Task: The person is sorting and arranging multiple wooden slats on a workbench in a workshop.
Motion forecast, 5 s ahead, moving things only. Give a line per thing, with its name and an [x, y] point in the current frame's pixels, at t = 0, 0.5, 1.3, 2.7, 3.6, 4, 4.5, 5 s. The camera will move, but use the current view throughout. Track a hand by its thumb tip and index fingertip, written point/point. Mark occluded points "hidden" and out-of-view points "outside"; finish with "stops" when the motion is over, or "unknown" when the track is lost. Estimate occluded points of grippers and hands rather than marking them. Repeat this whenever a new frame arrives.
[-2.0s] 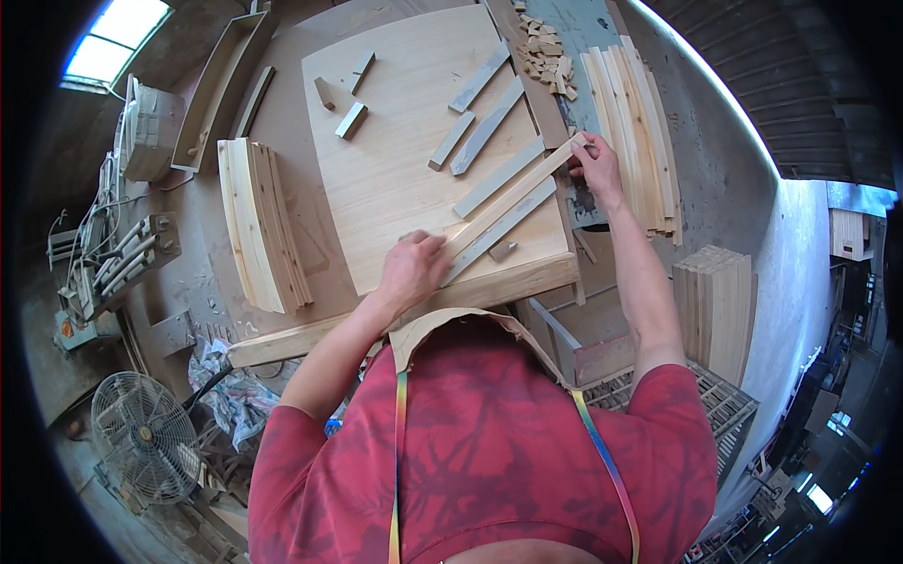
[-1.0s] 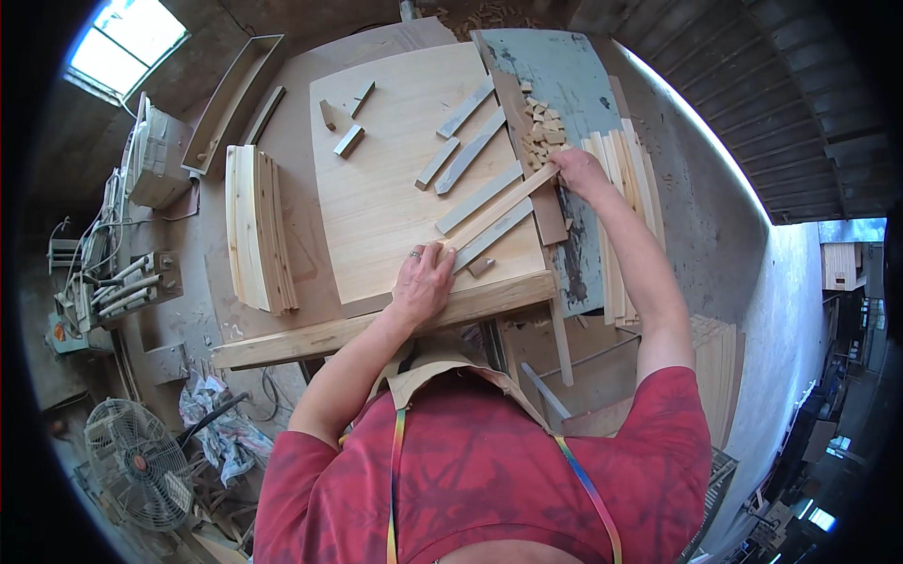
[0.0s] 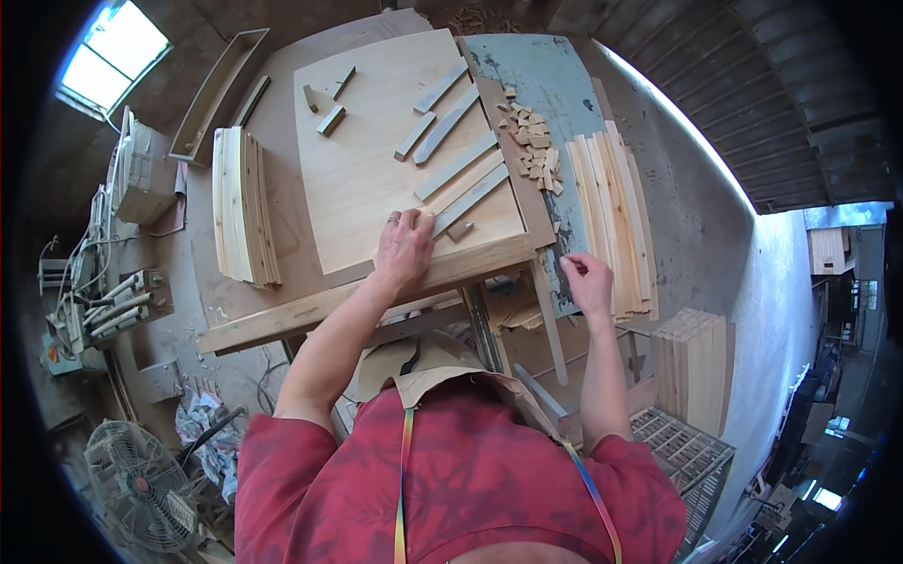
curved pale wooden slat: [449, 196] [448, 202] [208, 164] [228, 183] hidden hidden hidden hidden
curved pale wooden slat: hidden hidden hidden [555, 129] [548, 136] [594, 120] [324, 96] [364, 168]
left hand: [426, 242]/[430, 215] [434, 236]/[430, 209] [209, 189]/[209, 190] [252, 198]/[201, 190] [413, 204]/[386, 162] [450, 211]/[437, 187] [352, 69]/[360, 70] [293, 141]/[334, 139]
right hand: [570, 254]/[574, 252] [504, 166]/[508, 166] [490, 169]/[488, 168] [557, 190]/[577, 183] [550, 192]/[563, 188] [595, 175]/[582, 168] [370, 180]/[371, 166] [474, 161]/[467, 158]

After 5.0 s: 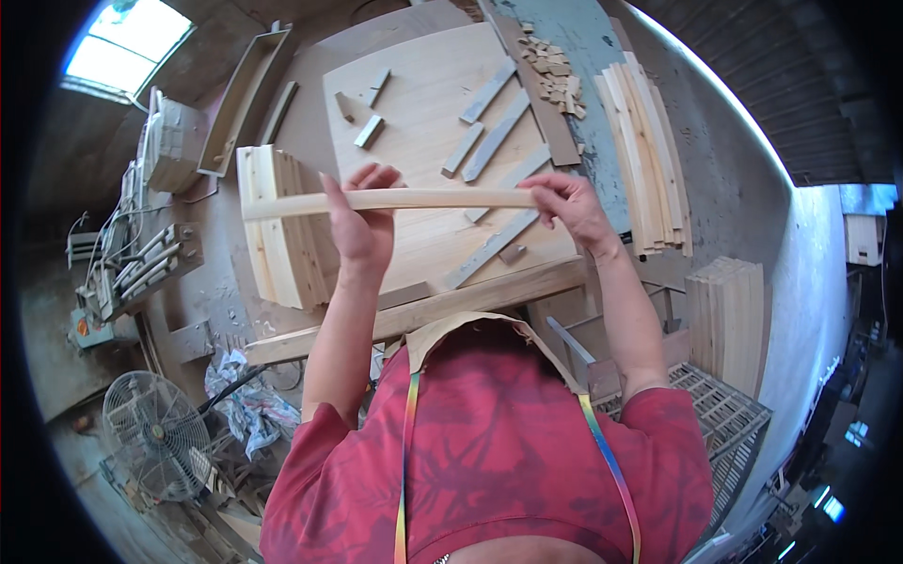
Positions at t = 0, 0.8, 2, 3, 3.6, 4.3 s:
curved pale wooden slat: [409, 199] [476, 193] [469, 194] [468, 194] [418, 142] [497, 221]
left hand: [328, 178]/[374, 172] [467, 194]/[464, 192] [492, 203]/[484, 177] [480, 198]/[463, 185] [428, 143]/[431, 144] [434, 235]/[432, 233]
right hand: [529, 195]/[520, 188] [551, 128]/[552, 127] [531, 240]/[539, 246] [520, 260]/[530, 267] [514, 231]/[521, 216] [591, 155]/[593, 155]

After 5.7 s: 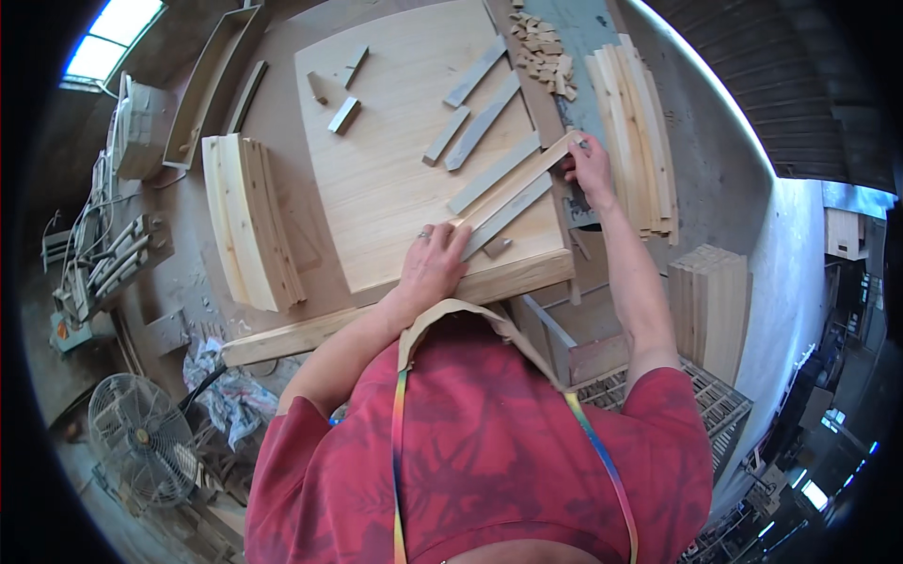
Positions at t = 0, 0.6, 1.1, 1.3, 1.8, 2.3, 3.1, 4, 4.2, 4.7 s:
curved pale wooden slat: [505, 196] [505, 191] [491, 211] [487, 212] [489, 210] [487, 206] [207, 222] [312, 217] [294, 213] [295, 211]
sliding saw table with angled wooden jig: [418, 147] [428, 142] [436, 145] [427, 146] stops
small wooden offcut: hidden hidden [612, 59] [583, 16] hidden hidden hidden hidden hidden hidden
left hand: [460, 263]/[467, 228] [462, 254]/[466, 224] [462, 246]/[467, 220] [456, 247]/[462, 219] [460, 257]/[464, 225] [475, 245]/[463, 210] [216, 233]/[224, 231] [343, 279]/[345, 279] [319, 286]/[331, 285] [330, 284]/[335, 281]
right hand: [573, 143]/[577, 133] [582, 135]/[577, 128] [625, 96]/[653, 85] [678, 204]/[700, 193] [584, 229]/[583, 228] [542, 161]/[549, 154] [539, 201]/[538, 203] [310, 213]/[319, 196] [296, 208]/[303, 185] [306, 205]/[310, 199]

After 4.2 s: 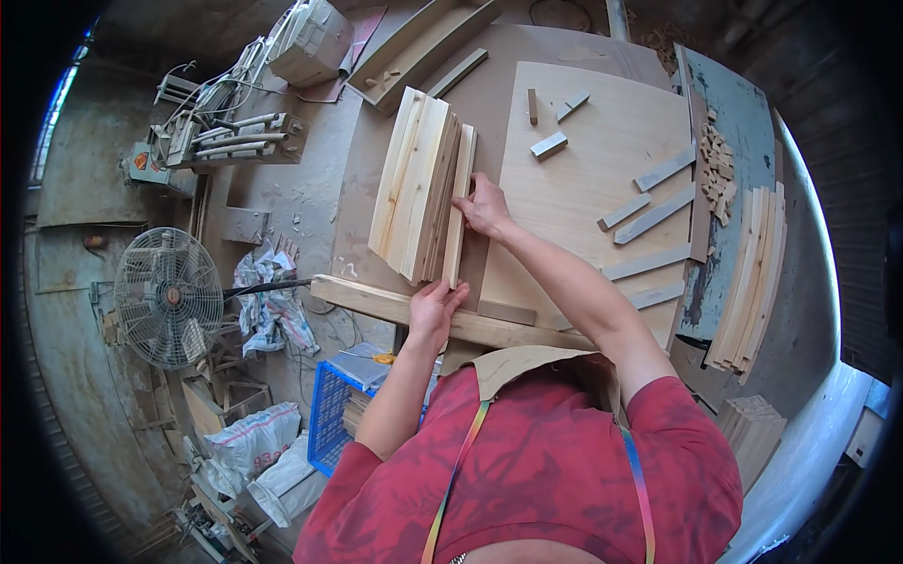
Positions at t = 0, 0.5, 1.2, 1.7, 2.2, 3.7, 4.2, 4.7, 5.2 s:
curved pale wooden slat: hidden hidden [735, 278] [729, 282] [740, 284] [587, 289] [578, 279] [593, 251] [599, 266]
left hand: [445, 279]/[454, 282] [460, 284]/[461, 282] [597, 286]/[594, 277] [621, 305]/[619, 295] [631, 307]/[630, 291] [609, 306]/[585, 292] [597, 294]/[575, 283] [589, 277]/[578, 260] [615, 278]/[614, 260]
right hand: [456, 199]/[471, 181] [466, 201]/[470, 197] [709, 362]/[700, 359] [695, 344]/[702, 352] [717, 353]/[707, 353] unknown

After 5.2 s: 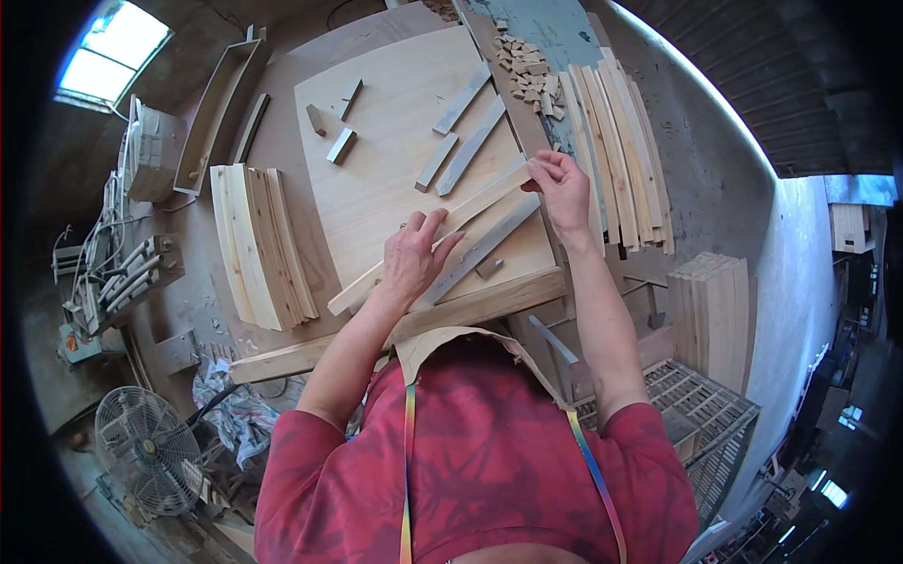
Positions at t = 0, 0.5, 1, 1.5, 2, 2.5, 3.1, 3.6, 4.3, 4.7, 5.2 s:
curved pale wooden slat: [440, 230] [447, 217] [449, 218] [446, 213] [440, 205] [436, 211] [383, 142] [506, 226] [488, 235] [490, 234] [498, 221]
left hand: [454, 232]/[444, 216] [444, 212]/[442, 208] [456, 220]/[453, 198] [462, 228]/[458, 198] [459, 215]/[456, 190] [454, 208]/[438, 199] [381, 139]/[384, 144] [451, 267]/[454, 270] [423, 286]/[421, 285] [433, 285]/[428, 276] [460, 283]/[462, 251]
right hand: [533, 164]/[531, 156] [526, 142]/[527, 138] [527, 147]/[533, 149] [505, 267]/[515, 273] [495, 265]/[506, 272] [495, 277]/[504, 285] [508, 247]/[509, 233] [616, 182]/[612, 175] [558, 172]/[563, 162] [560, 173]/[565, 165] [569, 165]/[564, 156]

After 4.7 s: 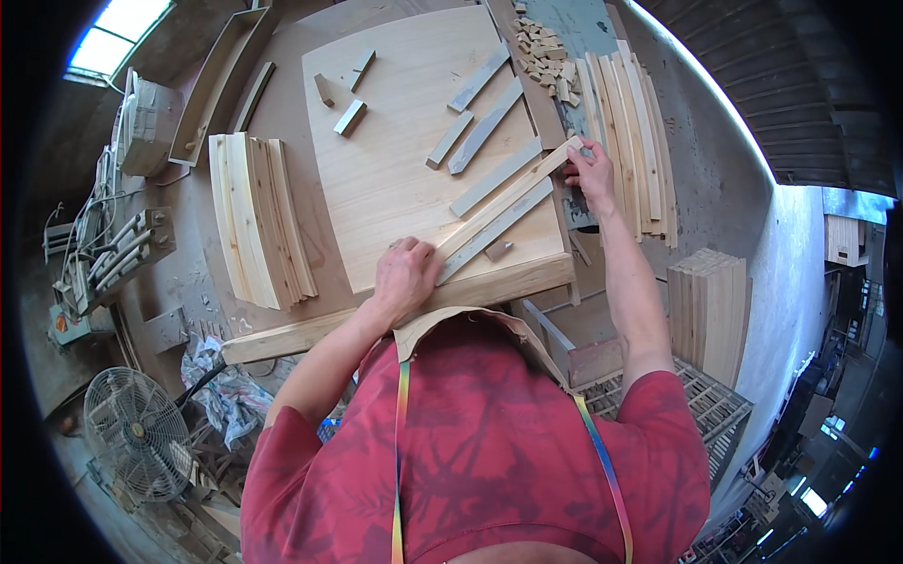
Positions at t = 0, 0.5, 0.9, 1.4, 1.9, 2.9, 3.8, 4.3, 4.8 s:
curved pale wooden slat: [499, 209] [507, 196] [500, 200] [478, 217] [486, 219] [418, 191] [292, 220] [283, 225] [283, 225]
curved pale wooden slat: [593, 124] [593, 124] [593, 124] [593, 124] [593, 124] [593, 124] [593, 124] [593, 124] [601, 162]
left hand: [439, 260]/[434, 250] [466, 258]/[470, 225] [464, 257]/[468, 227] [460, 251]/[463, 224] [461, 255]/[463, 223] [418, 219]/[415, 217] [235, 247]/[248, 252] [202, 229]/[192, 220] [410, 195]/[402, 174]
right hand: [569, 150]/[574, 143] [578, 142]/[574, 133] [577, 144]/[567, 134] [640, 97]/[665, 80] [583, 276]/[585, 273] [440, 197]/[443, 167] [297, 225]/[304, 207] [545, 202]/[564, 189] [585, 225]/[608, 219]

